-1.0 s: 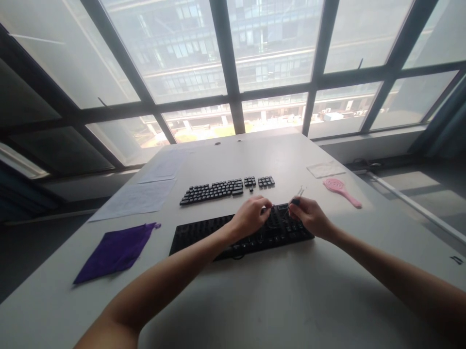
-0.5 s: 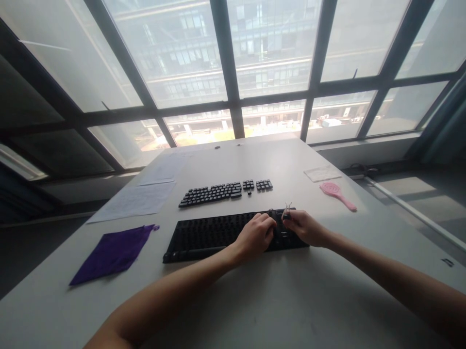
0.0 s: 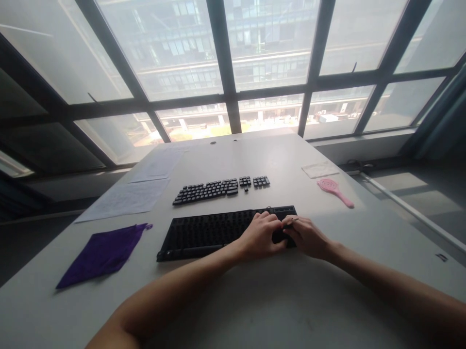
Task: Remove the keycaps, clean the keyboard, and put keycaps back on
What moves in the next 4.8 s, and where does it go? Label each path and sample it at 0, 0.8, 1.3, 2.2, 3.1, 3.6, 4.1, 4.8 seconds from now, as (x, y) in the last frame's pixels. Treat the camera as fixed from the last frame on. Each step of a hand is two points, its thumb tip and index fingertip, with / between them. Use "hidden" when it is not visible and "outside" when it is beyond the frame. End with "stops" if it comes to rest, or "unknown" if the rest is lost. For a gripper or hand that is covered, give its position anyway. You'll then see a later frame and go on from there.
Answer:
wire keycap puller: (290, 223) (299, 211) (304, 206) (305, 205) (306, 204) (307, 204) (296, 209) (290, 227)
small black keycap: hidden (286, 228) (266, 200) (258, 188) hidden hidden (259, 189) (259, 189)
left hand: (284, 241)/(283, 234) (286, 233)/(286, 226) (268, 202)/(267, 200) (258, 190)/(258, 191) (257, 191)/(254, 191) (257, 191)/(255, 190) (282, 222)/(282, 227) (283, 236)/(287, 233)
right hand: (286, 230)/(285, 234) (291, 216)/(290, 220) (295, 208)/(295, 217) (296, 207)/(296, 216) (298, 207)/(297, 214) (299, 206)/(299, 213) (291, 217)/(292, 222) (290, 231)/(289, 237)

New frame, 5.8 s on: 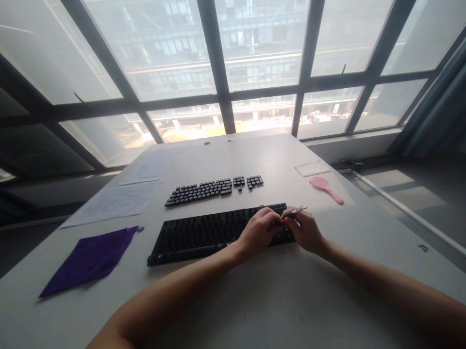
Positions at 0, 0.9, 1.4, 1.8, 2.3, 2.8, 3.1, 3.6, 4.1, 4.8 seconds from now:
wire keycap puller: (295, 213) (298, 202) (298, 202) (299, 202) (299, 201) (296, 199) (292, 207) (296, 208) (300, 209) (299, 205)
small black keycap: (282, 224) (262, 194) (257, 192) (257, 190) (255, 186) stops
left hand: (282, 227)/(282, 224) (265, 198)/(265, 195) (258, 195)/(257, 195) (258, 189)/(258, 190) (257, 187)/(255, 187) (274, 213)/(278, 214) (279, 226)/(284, 226) (291, 235)/(287, 230) (290, 229)/(289, 224) (283, 224)/(293, 221)
right hand: (286, 217)/(284, 223) (289, 204)/(288, 216) (290, 204)/(289, 215) (291, 203)/(291, 214) (290, 204)/(290, 215) (290, 205)/(294, 213) (287, 214)/(290, 220) (290, 227)/(289, 234) (293, 214)/(293, 218) (292, 209)/(293, 217)

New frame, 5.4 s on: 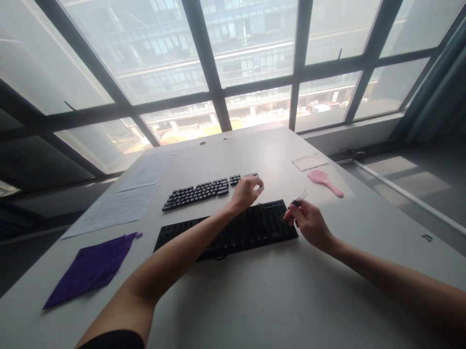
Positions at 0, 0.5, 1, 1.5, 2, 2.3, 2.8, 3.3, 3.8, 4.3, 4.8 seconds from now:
wire keycap puller: (299, 202) (303, 201) (303, 199) (294, 204) (291, 225) (294, 214) (266, 183) stops
tall black keycap: hidden hidden hidden hidden hidden (290, 216) (266, 189) (265, 189) (264, 187) stops
left hand: (262, 189)/(264, 189) (257, 187)/(256, 187) (256, 180)/(255, 179) (282, 240)/(285, 235) (280, 240)/(284, 240) (282, 240)/(286, 240) (280, 241)/(287, 237) stops
right hand: (289, 205)/(291, 213) (294, 204)/(295, 212) (295, 203)/(293, 210) (293, 210)/(294, 215) (285, 226)/(293, 236) (288, 216)/(298, 226) (260, 186)/(270, 193) (260, 185)/(269, 191) (264, 191)/(267, 190) stops

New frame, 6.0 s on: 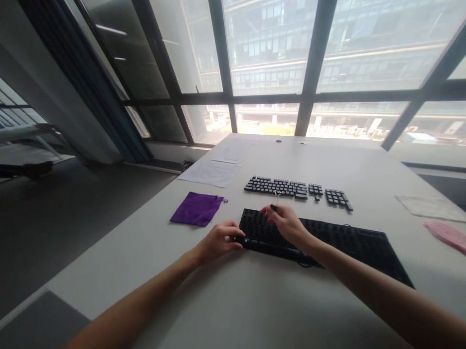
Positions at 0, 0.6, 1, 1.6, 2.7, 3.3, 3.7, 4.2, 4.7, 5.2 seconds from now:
small black keycap: (241, 239) (245, 242) (237, 206) (245, 193) (244, 192) (249, 193) stops
left hand: (244, 247)/(245, 238) (247, 246)/(246, 242) (241, 208)/(241, 203) (247, 195)/(244, 192) (248, 195)/(244, 186) (252, 254)/(253, 239) (254, 255)/(253, 242) (255, 250)/(252, 243) (255, 248)/(252, 242) (254, 246)/(252, 241)
right hand: (266, 208)/(261, 214) (267, 212)/(263, 221) (266, 213)/(264, 222) stops

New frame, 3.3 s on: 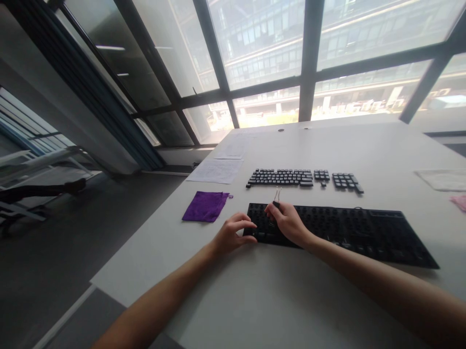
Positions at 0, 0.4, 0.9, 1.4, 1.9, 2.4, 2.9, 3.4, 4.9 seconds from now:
small black keycap: (253, 234) (254, 234) (254, 234) (254, 234) (255, 233) (253, 229) (251, 191) (253, 187) (254, 186)
left hand: (257, 244)/(257, 229) (258, 244)/(258, 232) (259, 240)/(257, 234) (259, 238)/(256, 233) (258, 236)/(256, 232) (255, 231)/(256, 231) (252, 194)/(250, 190) (254, 190)/(253, 188) (266, 242)/(266, 233)

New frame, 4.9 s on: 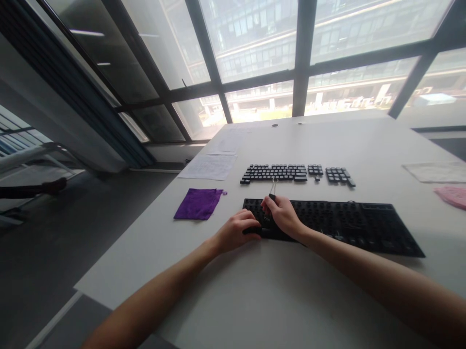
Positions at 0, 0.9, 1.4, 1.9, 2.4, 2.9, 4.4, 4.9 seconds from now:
wire keycap puller: (273, 195) (269, 197) (270, 196) (268, 196) (270, 195) (295, 180) (290, 191) (290, 190)
small black keycap: (258, 231) (257, 225) (250, 184) (253, 182) stops
black spacebar keycap: (277, 236) (277, 236) (277, 236) (277, 236) (277, 236) (287, 233) (274, 215) (279, 214)
left hand: (261, 237)/(261, 228) (260, 231)/(261, 226) (252, 186)/(251, 182) (255, 184)/(255, 180) (254, 182)/(254, 177) (292, 237)/(291, 226) (278, 216)/(275, 214) (281, 219)/(280, 215)
right hand: (265, 196)/(263, 208) (263, 199)/(263, 210) (264, 199)/(263, 209) (263, 199)/(262, 209) (263, 198)/(262, 209) (284, 177)/(282, 189) (283, 195)/(281, 205) (283, 194)/(282, 205)

